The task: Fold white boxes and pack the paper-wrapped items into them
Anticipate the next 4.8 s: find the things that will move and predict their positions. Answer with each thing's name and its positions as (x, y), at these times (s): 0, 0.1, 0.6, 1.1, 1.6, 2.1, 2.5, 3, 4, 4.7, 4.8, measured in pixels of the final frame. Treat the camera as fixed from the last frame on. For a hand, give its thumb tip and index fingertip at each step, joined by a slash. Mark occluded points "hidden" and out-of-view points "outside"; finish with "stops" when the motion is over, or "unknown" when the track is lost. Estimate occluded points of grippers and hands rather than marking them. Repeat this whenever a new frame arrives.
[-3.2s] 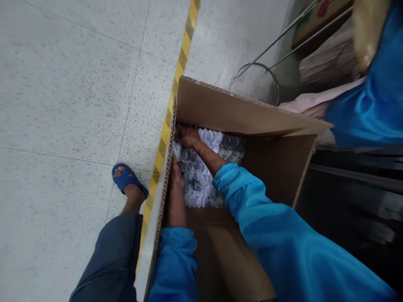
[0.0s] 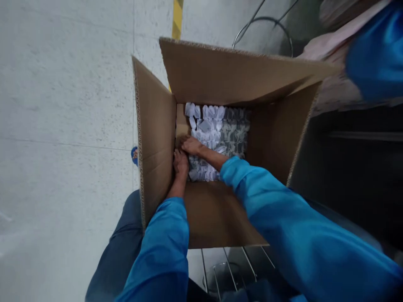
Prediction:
bunch of paper-wrapped items: hidden hidden hidden (198, 132) hidden outside outside outside outside hidden hidden
bunch of paper-wrapped items: hidden hidden (217, 162) (228, 154) hidden hidden hidden hidden hidden hidden hidden
left hand: (188, 155)/(183, 152) (189, 158)/(183, 154) (200, 170)/(194, 166) (215, 129)/(208, 125) unknown
right hand: (182, 149)/(181, 142) (186, 147)/(186, 140) (209, 167)/(210, 160) (223, 157)/(225, 153) unknown

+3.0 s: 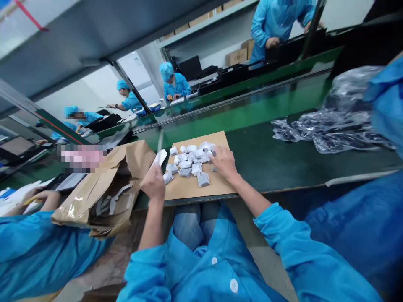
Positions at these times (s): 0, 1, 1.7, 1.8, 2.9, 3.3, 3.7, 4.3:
white folding box: (157, 155) (174, 206) (170, 174) (174, 174) (169, 194) (169, 191) (169, 188) (176, 195)
bunch of paper-wrapped items: (211, 151) (180, 161) hidden hidden hidden hidden hidden hidden
left hand: (160, 167)/(157, 165) (155, 208)/(164, 197) (165, 198)/(154, 172) (185, 181)/(163, 166) (174, 194)/(176, 186) (178, 192)/(170, 177) (177, 192)/(169, 176) (180, 199)/(176, 185)
right hand: (210, 159)/(211, 150) (176, 214)/(169, 192) (184, 186)/(183, 168) (184, 191)/(182, 170) (173, 165)/(175, 174) (169, 177)/(172, 177) (172, 182)/(169, 177) (178, 188)/(176, 186)

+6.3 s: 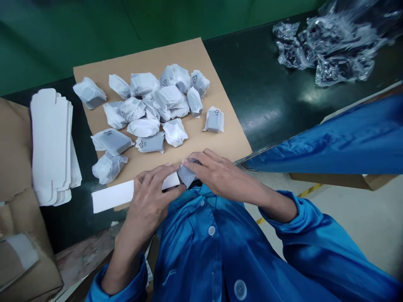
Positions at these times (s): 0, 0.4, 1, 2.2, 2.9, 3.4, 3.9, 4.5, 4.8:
white folding box: (135, 190) (135, 190) (261, 109) (267, 109) stops
white folding box: hidden hidden hidden (6, 130) (164, 216) (163, 205) (130, 230) (164, 246) (159, 247)
paper-wrapped item: (187, 174) (176, 171) hidden hidden hidden hidden hidden hidden hidden
paper-wrapped item: (110, 167) (110, 167) (109, 166) (176, 152) stops
left hand: (170, 187)/(185, 186) (168, 186)/(178, 182) (118, 174)/(86, 156) (90, 185)/(84, 176) (132, 222)/(144, 203) (119, 205)/(115, 192) (158, 202)/(109, 175) (183, 216)/(167, 199) (182, 212)/(121, 197)
right hand: (201, 175)/(183, 166) (186, 178)/(172, 155) (252, 86)/(235, 56) (104, 193)/(106, 149) (187, 209)/(161, 180) (195, 185)/(173, 173) (153, 250)/(135, 183) (153, 193)/(163, 195) (155, 206)/(157, 200)

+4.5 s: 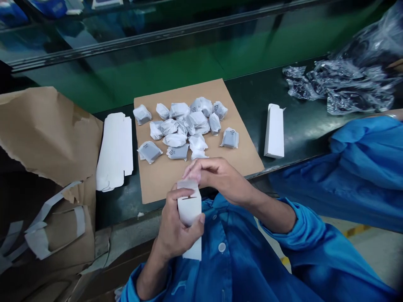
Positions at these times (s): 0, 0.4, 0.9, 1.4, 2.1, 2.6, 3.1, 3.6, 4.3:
white folding box: (191, 218) (190, 219) (189, 222) (168, 187) (165, 188) (160, 193) (160, 192) (278, 136) (281, 133)
white folding box: hidden hidden hidden hidden hidden hidden hidden (106, 147) (186, 190)
paper-wrapped item: (199, 155) (199, 155) (199, 155) (213, 162) (223, 166) (202, 178) hidden hidden hidden
left hand: (201, 211)/(191, 193) (200, 208)/(165, 181) (197, 213)/(189, 187) (148, 174)/(131, 174) (184, 184)/(195, 171) (180, 192)/(200, 188) (183, 188)/(198, 181) (113, 162)/(111, 154) (160, 189)/(163, 182)
right hand: (188, 179)/(191, 186) (186, 191)/(186, 189) (188, 208)/(187, 208) (212, 161)/(209, 150) (224, 171)/(219, 156) (208, 178)/(196, 172) (191, 184)/(185, 161) (273, 92)/(277, 98) (200, 198)/(188, 173)

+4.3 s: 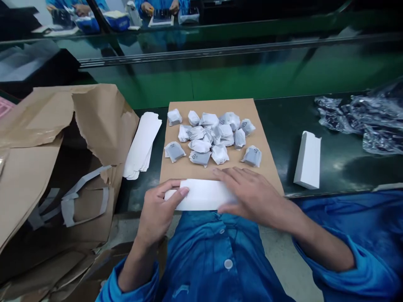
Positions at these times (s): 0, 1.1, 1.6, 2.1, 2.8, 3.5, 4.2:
white folding box: (208, 195) (194, 192) (208, 206) (210, 201) (210, 216) (181, 189) (177, 194)
paper-wrapped item: (252, 156) (252, 156) (252, 156) (252, 156) (252, 156) (249, 170) (212, 182)
left hand: (186, 188)/(187, 182) (212, 188)/(185, 163) (213, 204)/(208, 187) (216, 199)/(201, 169) (213, 199)/(200, 175) (195, 207)/(210, 195) (198, 194)/(214, 194)
right hand: (220, 206)/(212, 179) (206, 215)/(209, 177) (221, 165)/(218, 176) (211, 185)/(206, 181) (214, 196)/(205, 184) (253, 175)/(248, 164) (219, 184)/(209, 174)

